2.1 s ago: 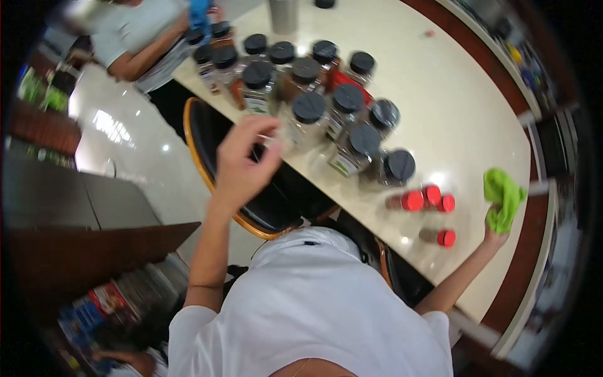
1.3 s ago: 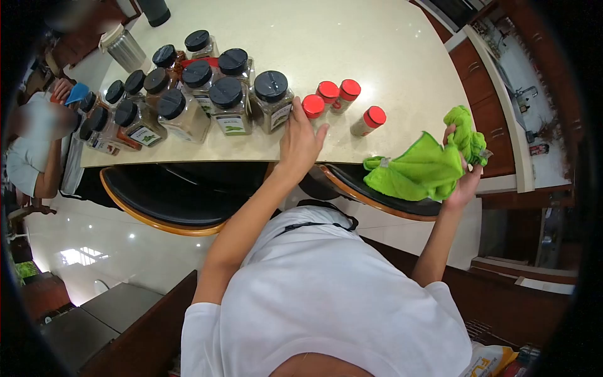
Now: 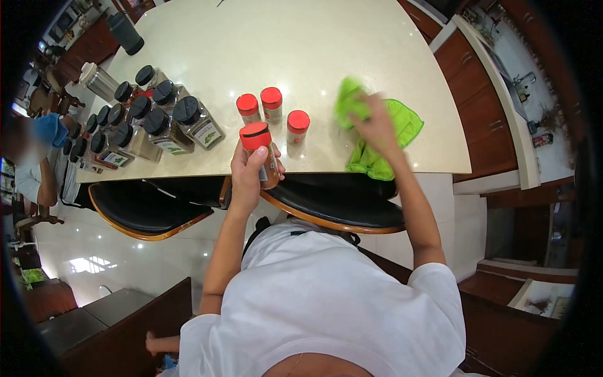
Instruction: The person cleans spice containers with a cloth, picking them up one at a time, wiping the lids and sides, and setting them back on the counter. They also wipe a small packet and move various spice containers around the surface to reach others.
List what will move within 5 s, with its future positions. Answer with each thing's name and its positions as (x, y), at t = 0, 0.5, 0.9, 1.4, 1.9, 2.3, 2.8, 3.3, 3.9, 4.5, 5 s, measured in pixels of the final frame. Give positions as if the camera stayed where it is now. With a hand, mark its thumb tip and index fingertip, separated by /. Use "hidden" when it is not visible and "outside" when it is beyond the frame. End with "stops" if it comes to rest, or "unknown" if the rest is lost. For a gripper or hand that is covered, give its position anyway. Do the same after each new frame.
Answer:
green wiping cloth: (351, 102) (367, 72) (251, 89) (207, 114) (184, 141) (201, 132) (172, 131) (210, 133) (243, 164) (252, 169) (299, 126)
red-capped jar of orange spice: (261, 156) (235, 137) hidden hidden hidden (192, 135) (174, 112) (207, 92) (222, 141) (201, 130) (236, 146)
left hand: (260, 144)/(267, 133) (211, 105)/(250, 112) (258, 105)/(271, 83) (241, 125)/(259, 93) (233, 120)/(258, 114) (164, 130)/(190, 96) (155, 125)/(173, 85) (172, 100)/(222, 85) (227, 162)/(230, 118) (146, 110)/(202, 97) (245, 152)/(232, 134)
right hand: (355, 113)/(361, 96) (411, 48)/(381, 34) (225, 104)/(232, 57) (216, 136)/(208, 88) (190, 155)/(194, 116) (223, 138)/(205, 68) (204, 156)/(215, 86) (198, 153)/(202, 96) (238, 124)/(228, 105) (255, 164)/(259, 146) (302, 124)/(314, 95)

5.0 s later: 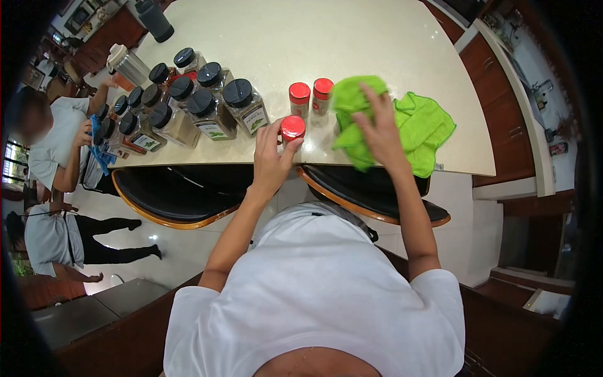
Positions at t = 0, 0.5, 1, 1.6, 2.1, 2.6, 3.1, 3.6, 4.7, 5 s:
green wiping cloth: (356, 118) (385, 130) (388, 152) (382, 125) (353, 112) (362, 109) (422, 122) (334, 94) (428, 116) (405, 121)
red-capped spice jar: (362, 117) (368, 121) (373, 137) (359, 136) (362, 103) (363, 72) (355, 114) (336, 139) (330, 124) (330, 124)
red-capped herb jar: (321, 96) (321, 96) (321, 96) (321, 96) (321, 96) (321, 96) (321, 96) hidden (398, 106) (380, 120)
left hand: (301, 139)/(287, 120) (302, 144)/(286, 122) (374, 135)/(370, 128) (374, 136)/(370, 111) (348, 93)/(364, 91) (342, 77)/(373, 88) (348, 107)/(359, 100) (341, 148)/(331, 122) (398, 123)/(387, 90) (380, 139)/(374, 99)
right hand: (360, 116)/(370, 89) (379, 104)/(386, 93) (406, 109)/(386, 99) (398, 104)/(395, 92) (354, 111)/(381, 78) (342, 135)/(378, 97) (413, 120)/(408, 99) (331, 92)/(329, 64) (438, 82)/(414, 69) (411, 96)/(404, 76)

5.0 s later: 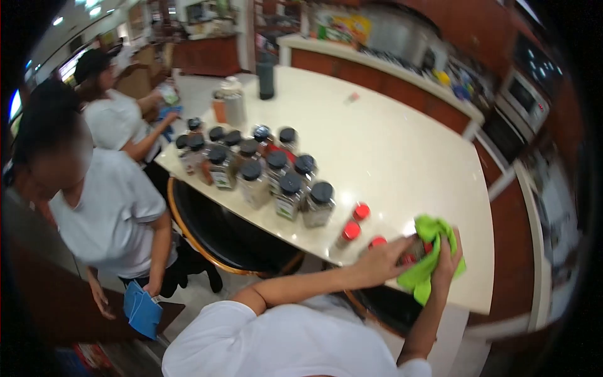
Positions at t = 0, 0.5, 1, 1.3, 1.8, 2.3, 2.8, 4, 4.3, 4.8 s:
green wiping cloth: (429, 256) (408, 270) (417, 258) (443, 253) (409, 250) (420, 270) (422, 274) (421, 249) (411, 253) (468, 256)
red-capped herb jar: (415, 252) (404, 254) (390, 256) (383, 250) (388, 245) (401, 250) (405, 250) (400, 213) (412, 211) (420, 211)
left hand: (409, 265)/(415, 236) (389, 266)/(397, 236) (391, 273)/(398, 225) (384, 264)/(387, 220) (388, 245)/(392, 204) (393, 262)/(403, 208) (396, 263)/(409, 209) (407, 213)/(410, 204) (409, 196)/(425, 205) (427, 216)/(426, 192)
right hand: (439, 240)/(439, 225) (425, 245)/(421, 233) (443, 239)/(427, 227) (481, 240)/(466, 216) (402, 257)/(422, 218) (413, 261)/(421, 226) (420, 265)/(425, 232) (428, 242)/(431, 219) (408, 246)/(427, 232) (489, 245)/(485, 236)

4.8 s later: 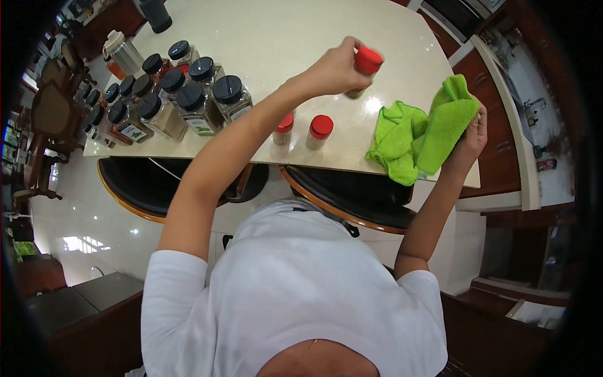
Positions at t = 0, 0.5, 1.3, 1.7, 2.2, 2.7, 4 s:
green wiping cloth: (447, 123) (439, 136) (431, 105) (387, 104) (351, 121) (351, 139) (370, 120)
red-capped herb jar: (363, 72) (339, 95) (334, 90) stops
red-capped spice jar: (286, 95) (286, 95) (313, 62) (362, 72) (345, 51) (344, 61) (335, 49)
left hand: (373, 76)/(363, 48) (335, 97)/(339, 74) (312, 80)/(314, 52) (354, 87)/(363, 44) (353, 49)/(345, 31) (336, 45)/(341, 44) outside/(377, 29)
right hand: (472, 108)/(464, 97) (465, 125)/(457, 116) (462, 104)/(443, 72) (405, 44)/(383, 29) (383, 88)/(379, 48) (400, 97)/(382, 58) (357, 140)/(422, 66)

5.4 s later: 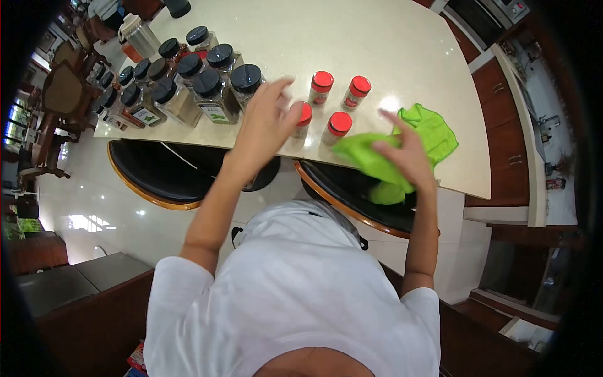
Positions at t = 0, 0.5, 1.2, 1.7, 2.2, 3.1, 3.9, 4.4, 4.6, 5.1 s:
green wiping cloth: (375, 160) (360, 160) (360, 160) (362, 160) (370, 164) (264, 90) (258, 111) (184, 190) (164, 214) (164, 161)
red-capped jar of orange spice: (301, 120) (319, 108) (331, 98) (316, 97) stops
red-capped spice jar: (336, 128) (355, 112) (342, 106) stops
large black-lidded parsley jar: (247, 87) (247, 87) (247, 87) (247, 87) (247, 87) hidden hidden hidden hidden (181, 217)
left hand: (305, 110)/(289, 86) (321, 125)/(308, 106) (327, 119)/(319, 80) (275, 152)/(271, 137) (263, 141)/(234, 121) (279, 112)/(254, 95) (269, 126)/(273, 115) (237, 220)/(178, 180) (215, 220)/(149, 207) (210, 246)/(167, 195)
right hand: (378, 142)/(386, 113) (344, 124)/(365, 104) (344, 122)/(345, 103) (371, 151)/(372, 137) (396, 124)/(383, 124) (256, 85)/(258, 55) (265, 96)/(260, 87) (204, 194)/(189, 155) (189, 236)/(155, 183) (161, 217)/(140, 166)

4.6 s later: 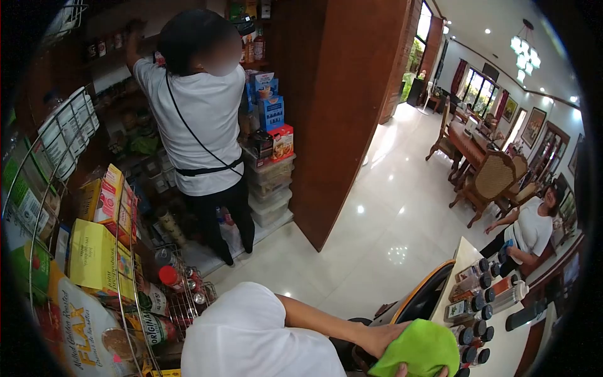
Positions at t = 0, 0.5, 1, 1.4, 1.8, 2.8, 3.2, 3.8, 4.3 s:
green wiping cloth: (421, 349) (446, 368) (438, 349) outside (422, 376) (421, 372) (448, 358) (435, 370) outside
large black-lidded parsley jar: hidden (413, 359) (452, 322) (439, 339) (445, 338) (454, 340) (408, 361) (410, 363) (431, 360)
left hand: (391, 368)/(426, 332) (388, 368)/(423, 345) (434, 343)/(444, 318) (428, 346)/(448, 330) (438, 346)/(446, 338) (433, 359)/(450, 325) (396, 376)/(431, 355) (397, 374)/(431, 360) (409, 366)/(443, 346)
right hand: (406, 365)/(442, 362) (429, 361)/(453, 352) (442, 352)/(463, 343) (444, 354)/(457, 344) (441, 353)/(456, 345) (439, 366)/(449, 357) (459, 362)/(469, 351) (443, 372)/(453, 364) outside/(461, 368)

